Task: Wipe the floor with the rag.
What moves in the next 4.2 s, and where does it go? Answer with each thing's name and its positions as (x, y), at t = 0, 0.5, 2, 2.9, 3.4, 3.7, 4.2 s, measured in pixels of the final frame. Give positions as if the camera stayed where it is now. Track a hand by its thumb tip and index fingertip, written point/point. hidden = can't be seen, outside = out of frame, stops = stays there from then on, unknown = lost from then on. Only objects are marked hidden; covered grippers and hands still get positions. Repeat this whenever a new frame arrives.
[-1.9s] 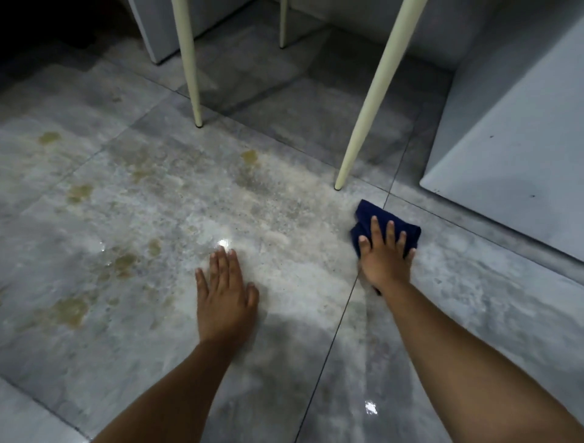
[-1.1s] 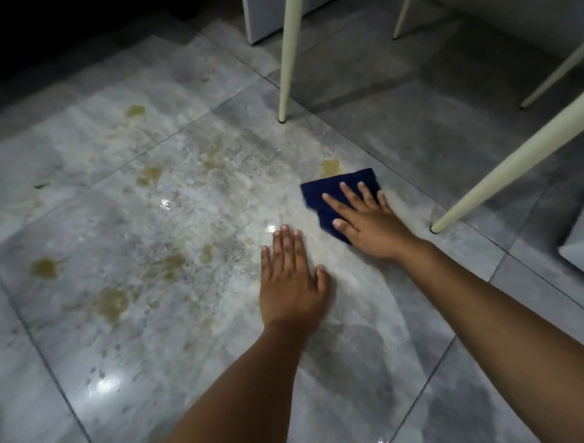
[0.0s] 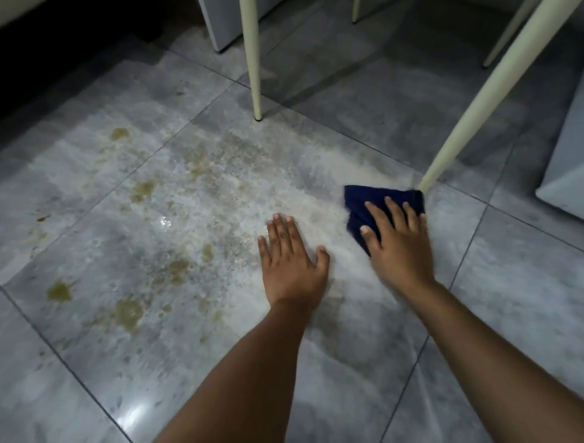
dark blue rag: (382, 213) (466, 337) outside (135, 438) (95, 364) (126, 376) (63, 361)
left hand: (318, 245)/(283, 216) (309, 310)/(284, 267) (213, 413)/(194, 362) (34, 418)/(17, 384) (34, 418)/(20, 381) (3, 411)/outside outside
right hand: (368, 225)/(374, 204) (429, 345)/(450, 322) outside/(290, 429) outside/(114, 431) (79, 399)/(84, 358) (108, 418)/(116, 373) (39, 400)/(48, 360)

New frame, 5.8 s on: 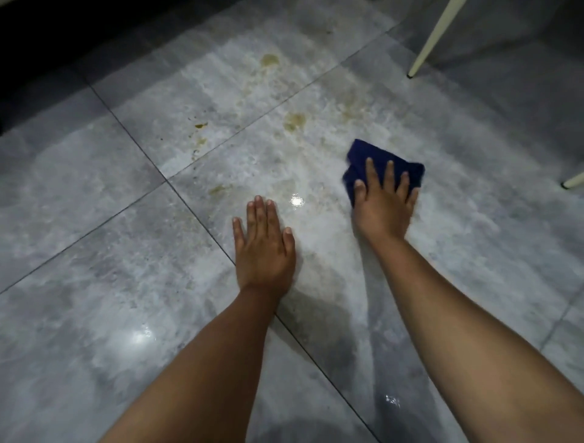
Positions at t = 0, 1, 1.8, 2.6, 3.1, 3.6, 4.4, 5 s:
dark blue rag: (381, 174) (399, 183) (362, 123) (442, 113) (469, 188) (454, 237) (466, 322) (386, 312)
left hand: (285, 230)/(266, 200) (321, 176)/(298, 150) (324, 172)/(298, 144) (325, 173)/(300, 145) (325, 173)/(299, 146) (330, 204)/(307, 173) (326, 276)/(302, 237) (324, 275)/(303, 237)
right hand: (363, 182)/(374, 162) (377, 192)/(388, 170) (347, 134)/(350, 114) (424, 115)/(438, 103) (445, 191)/(466, 178) (426, 242)/(446, 225) (433, 324)/(458, 306) (357, 329)/(371, 299)

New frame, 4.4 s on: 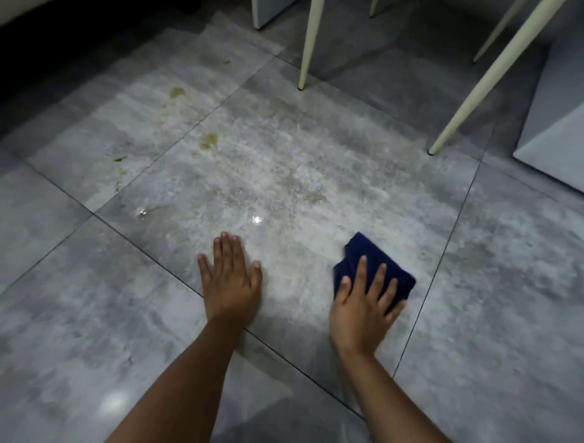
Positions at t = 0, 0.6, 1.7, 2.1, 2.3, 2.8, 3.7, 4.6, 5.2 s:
dark blue rag: (372, 270) (310, 279) (210, 237) (195, 196) (141, 184) (99, 157) (169, 150) (182, 92) (219, 58)
left hand: (254, 262)/(229, 235) (251, 261)/(230, 235) (108, 237)/(85, 216) (88, 221)/(63, 203) (84, 209)/(57, 193) (82, 207)/(58, 191) (86, 196)/(61, 183) (150, 141)/(123, 128) (152, 139)/(124, 126)
right hand: (348, 279)/(366, 261) (288, 299)/(298, 273) (188, 259)/(201, 232) (177, 213)/(185, 189) (130, 201)/(127, 179) (98, 172)/(86, 154) (156, 165)/(156, 143) (172, 101)/(170, 86) (206, 62)/(212, 51)

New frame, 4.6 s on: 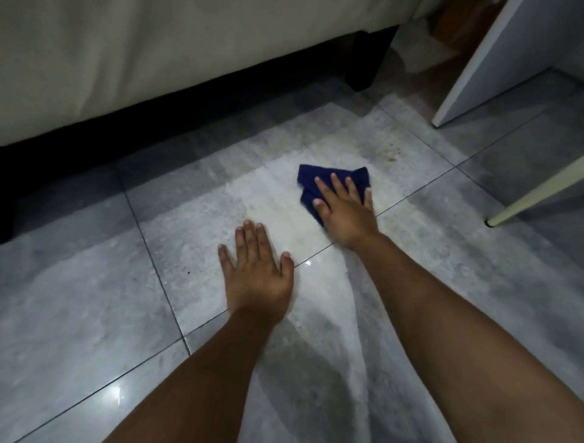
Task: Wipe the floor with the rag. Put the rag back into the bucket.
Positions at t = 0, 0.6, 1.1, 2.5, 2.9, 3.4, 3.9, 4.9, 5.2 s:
dark blue rag: (333, 189) (386, 155) (438, 204) (331, 424) outside outside outside hidden hidden
left hand: (283, 252)/(255, 221) (285, 250)/(257, 220) (286, 253)/(257, 222) outside/(159, 404) outside/(156, 403) outside/(226, 406) outside outside unknown
right hand: (319, 198)/(321, 176) (370, 157)/(378, 143) (416, 205)/(431, 191) outside/(316, 405) outside outside/(399, 434) outside unknown

